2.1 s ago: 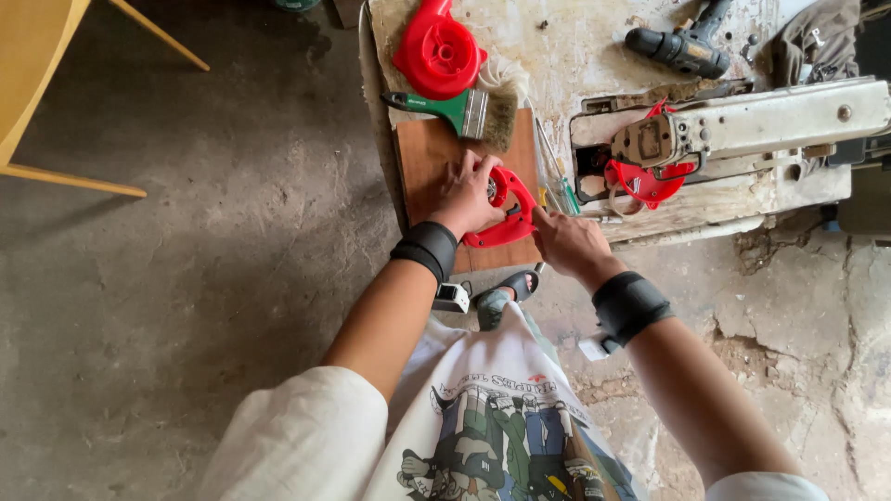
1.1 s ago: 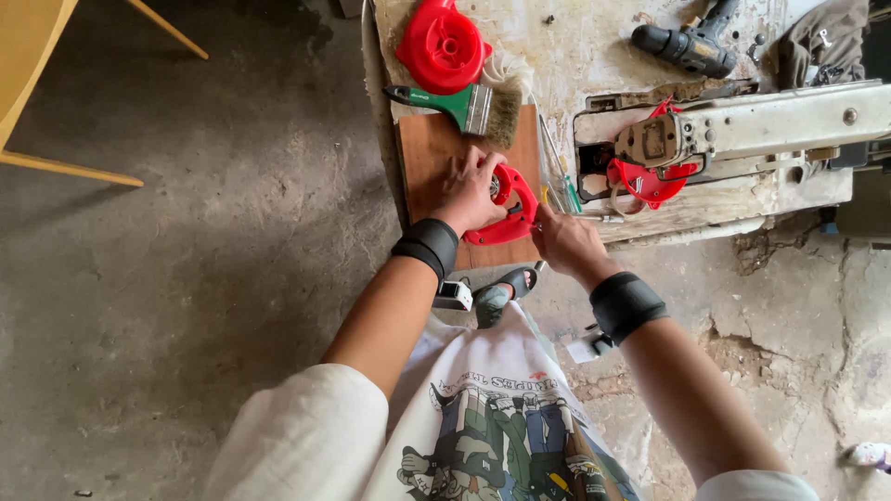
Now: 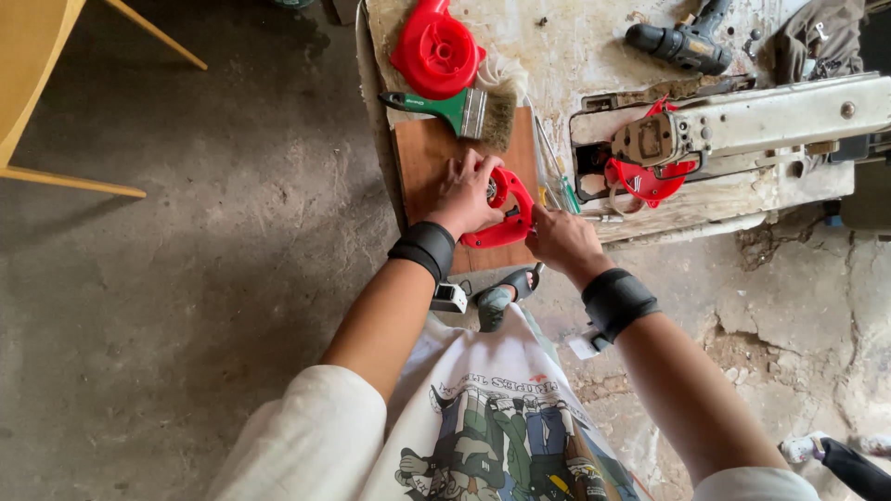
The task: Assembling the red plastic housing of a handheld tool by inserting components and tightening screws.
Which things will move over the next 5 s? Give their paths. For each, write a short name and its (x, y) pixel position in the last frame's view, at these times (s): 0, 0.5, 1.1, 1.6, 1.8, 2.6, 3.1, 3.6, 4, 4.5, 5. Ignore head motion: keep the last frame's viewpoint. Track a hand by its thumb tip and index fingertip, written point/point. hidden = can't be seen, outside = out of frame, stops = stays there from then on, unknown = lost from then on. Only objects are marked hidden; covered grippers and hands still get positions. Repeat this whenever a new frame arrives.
small screwdriver with pink translucent handle: (539, 230) (538, 226) (544, 227) (556, 239) (554, 239) (544, 239) (537, 243) (519, 244) stops
left hand: (500, 213)/(499, 165) (499, 216)/(501, 167) (503, 206)/(492, 157) (512, 209)/(483, 162) (513, 208)/(481, 160) (511, 204)/(474, 155) (511, 204)/(473, 152) (507, 204)/(474, 155) (508, 205)/(480, 157) (500, 208)/(487, 147) (501, 211)/(490, 149)
right hand: (528, 235)/(537, 217) (524, 230)/(536, 221) (534, 232)/(550, 214) (551, 244)/(557, 230) (550, 246)/(561, 230) (546, 247)/(548, 228) (535, 249)/(536, 233) (518, 253)/(520, 235) (510, 235)/(530, 253) (519, 243)/(516, 220) (513, 244)/(526, 236)

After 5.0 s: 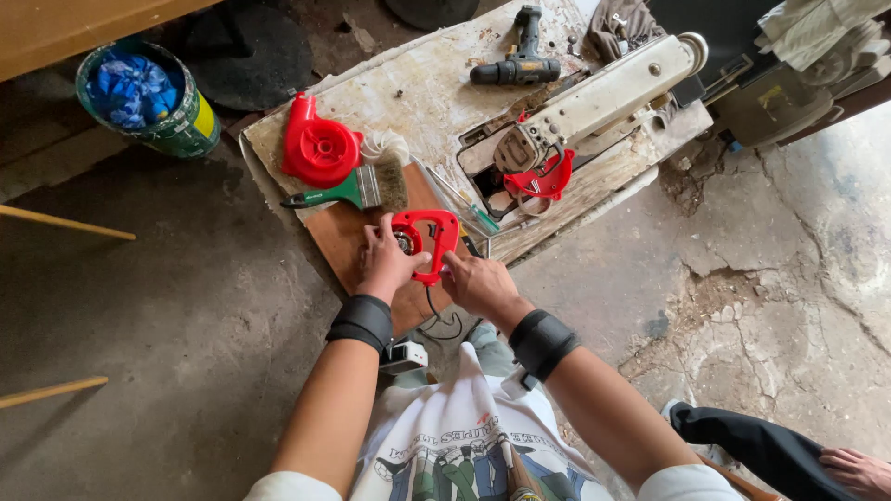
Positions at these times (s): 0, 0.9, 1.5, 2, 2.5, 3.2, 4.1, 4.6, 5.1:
small screwdriver with pink translucent handle: (445, 271) (459, 260) (451, 269) (455, 268) (462, 264) (449, 268) (458, 263) (451, 265) (450, 264)
right hand: (443, 279)/(451, 267) (456, 268)/(459, 251) (457, 276)/(447, 264) (443, 272)/(464, 271) (464, 272)/(460, 258) (452, 274)/(440, 264) (457, 270)/(459, 257) (455, 272)/(445, 256) (440, 271)/(452, 260)

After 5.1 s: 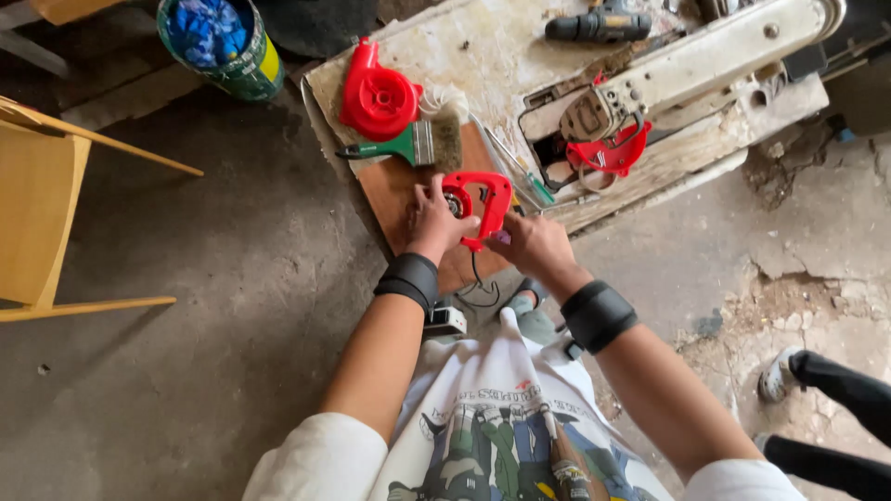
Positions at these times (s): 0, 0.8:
right hand: (487, 243)/(502, 235) (509, 245)/(507, 227)

